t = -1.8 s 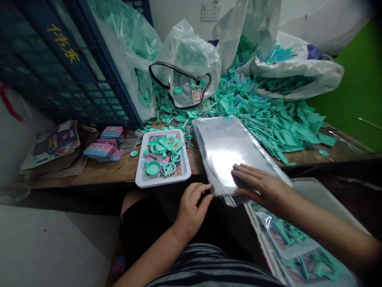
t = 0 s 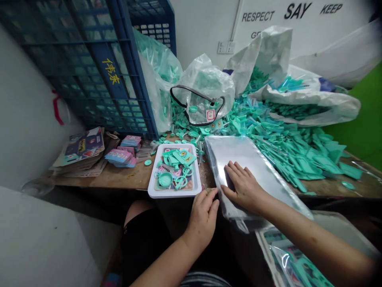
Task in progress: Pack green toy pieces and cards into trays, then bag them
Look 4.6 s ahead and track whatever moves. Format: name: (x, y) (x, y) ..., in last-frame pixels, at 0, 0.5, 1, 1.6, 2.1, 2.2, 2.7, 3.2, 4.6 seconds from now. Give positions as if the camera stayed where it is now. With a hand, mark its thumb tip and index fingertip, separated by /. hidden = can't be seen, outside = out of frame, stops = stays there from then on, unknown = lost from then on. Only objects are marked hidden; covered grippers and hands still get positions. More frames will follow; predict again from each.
left hand: (217, 201)/(219, 188) (222, 196)/(225, 188) (229, 183)/(219, 168) (228, 181)/(218, 165) (214, 159)/(210, 152) (213, 156)/(210, 149) (214, 150)/(213, 148) (215, 150)/(210, 142) (270, 219)/(257, 185)
right hand: (222, 184)/(224, 166) (236, 195)/(228, 179) (262, 184)/(265, 172) (265, 189)/(257, 184) (262, 190)/(257, 180) (261, 189)/(259, 175) (260, 188)/(260, 175) (259, 189)/(259, 174) (289, 207)/(293, 193)

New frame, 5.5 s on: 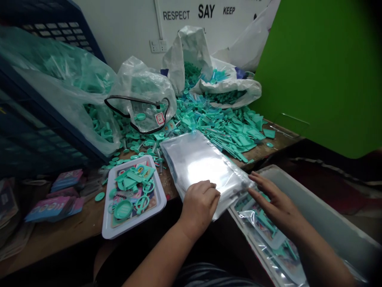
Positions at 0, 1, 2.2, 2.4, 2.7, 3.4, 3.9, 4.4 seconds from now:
left hand: (219, 196)/(221, 196) (199, 184)/(197, 171) (216, 201)/(219, 188) (219, 200)/(219, 188) (220, 198)/(219, 186) (218, 191)/(219, 182) (215, 187)/(215, 190) (212, 182)/(212, 184)
right hand: (250, 190)/(247, 177) (219, 205)/(211, 200) (222, 192)/(225, 200) (225, 194)/(228, 201) (225, 191)/(224, 192) (225, 186)/(223, 191) (223, 188)/(224, 193) (220, 190)/(223, 194)

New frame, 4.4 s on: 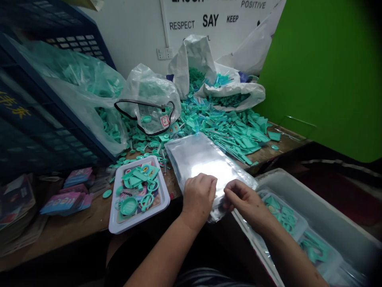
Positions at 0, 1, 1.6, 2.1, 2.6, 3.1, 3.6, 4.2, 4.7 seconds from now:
left hand: (214, 181)/(215, 183) (217, 183)/(217, 184) (213, 188)/(218, 186) (221, 176)/(227, 171) (223, 179)/(229, 177) (191, 182)/(194, 167) (201, 185)/(207, 178) (190, 181)/(193, 164) (197, 189)/(203, 171)
right hand: (223, 189)/(226, 193) (232, 204)/(217, 191) (231, 202)/(215, 195) unknown

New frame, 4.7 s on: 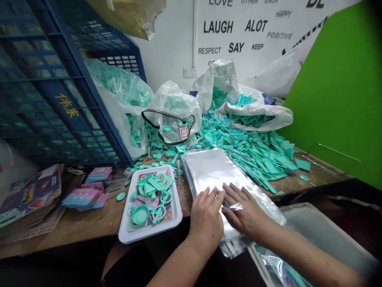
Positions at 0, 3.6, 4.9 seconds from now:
white tray filled with green toy pieces and cards: (150, 201) (146, 202) (160, 196)
clear plastic bag: (222, 187) (199, 188) hidden
right hand: (225, 207)/(219, 192) (146, 233)/(149, 233) (179, 191)/(177, 182)

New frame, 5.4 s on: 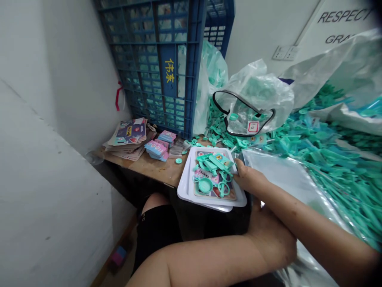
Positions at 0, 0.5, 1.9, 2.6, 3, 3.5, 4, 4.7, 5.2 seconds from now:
white tray filled with green toy pieces and cards: (215, 175) (217, 175) (283, 178) outside outside outside outside outside outside
clear plastic bag: (288, 191) (286, 187) (365, 258) (302, 196) (320, 212) (331, 218) (340, 221) (347, 222) (375, 237)
left hand: (299, 236)/(301, 202) (299, 243)/(297, 212) (293, 221)/(310, 213) (283, 214)/(294, 210) (300, 223)/(300, 219) (312, 232)/(316, 228) (327, 238)/(329, 234) (323, 242)/(330, 239) (348, 264)/(353, 259)
right hand: (235, 173)/(235, 160) (235, 168)/(232, 167) (317, 183)/(315, 179) outside outside outside outside outside outside

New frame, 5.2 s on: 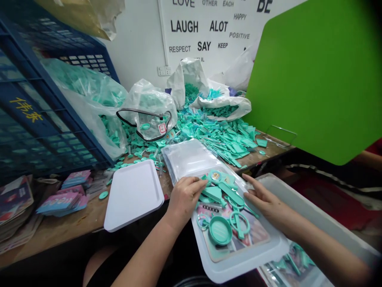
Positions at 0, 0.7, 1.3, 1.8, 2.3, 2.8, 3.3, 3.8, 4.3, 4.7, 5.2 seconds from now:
white tray filled with green toy pieces and cards: (230, 219) (214, 201) (213, 200) (210, 199) (197, 191) (193, 194) (192, 189) (192, 186) (195, 182) (196, 165) (191, 165)
clear plastic bag: (197, 167) (197, 168) (195, 172) (198, 171) (195, 173) (193, 175) (193, 172) (195, 169) (196, 168) (197, 169) (195, 176)
left hand: (205, 187)/(209, 182) (195, 186)/(196, 176) (195, 215)/(176, 193) (188, 206)/(180, 190) (173, 200)/(165, 187) (172, 198)/(173, 192) (170, 197)/(162, 186) (179, 187)/(184, 178) (183, 180)/(189, 175) (187, 184)/(196, 177) (179, 204)/(178, 186)
right hand: (243, 193)/(240, 176) (232, 184)/(232, 174) (233, 184)/(232, 180) (234, 182)/(232, 184) (227, 191)/(226, 194) (226, 209)/(228, 215) (212, 215)/(208, 227) (206, 213)/(198, 225) (205, 204)/(193, 220) (200, 189)/(192, 192) (219, 217)/(211, 220)

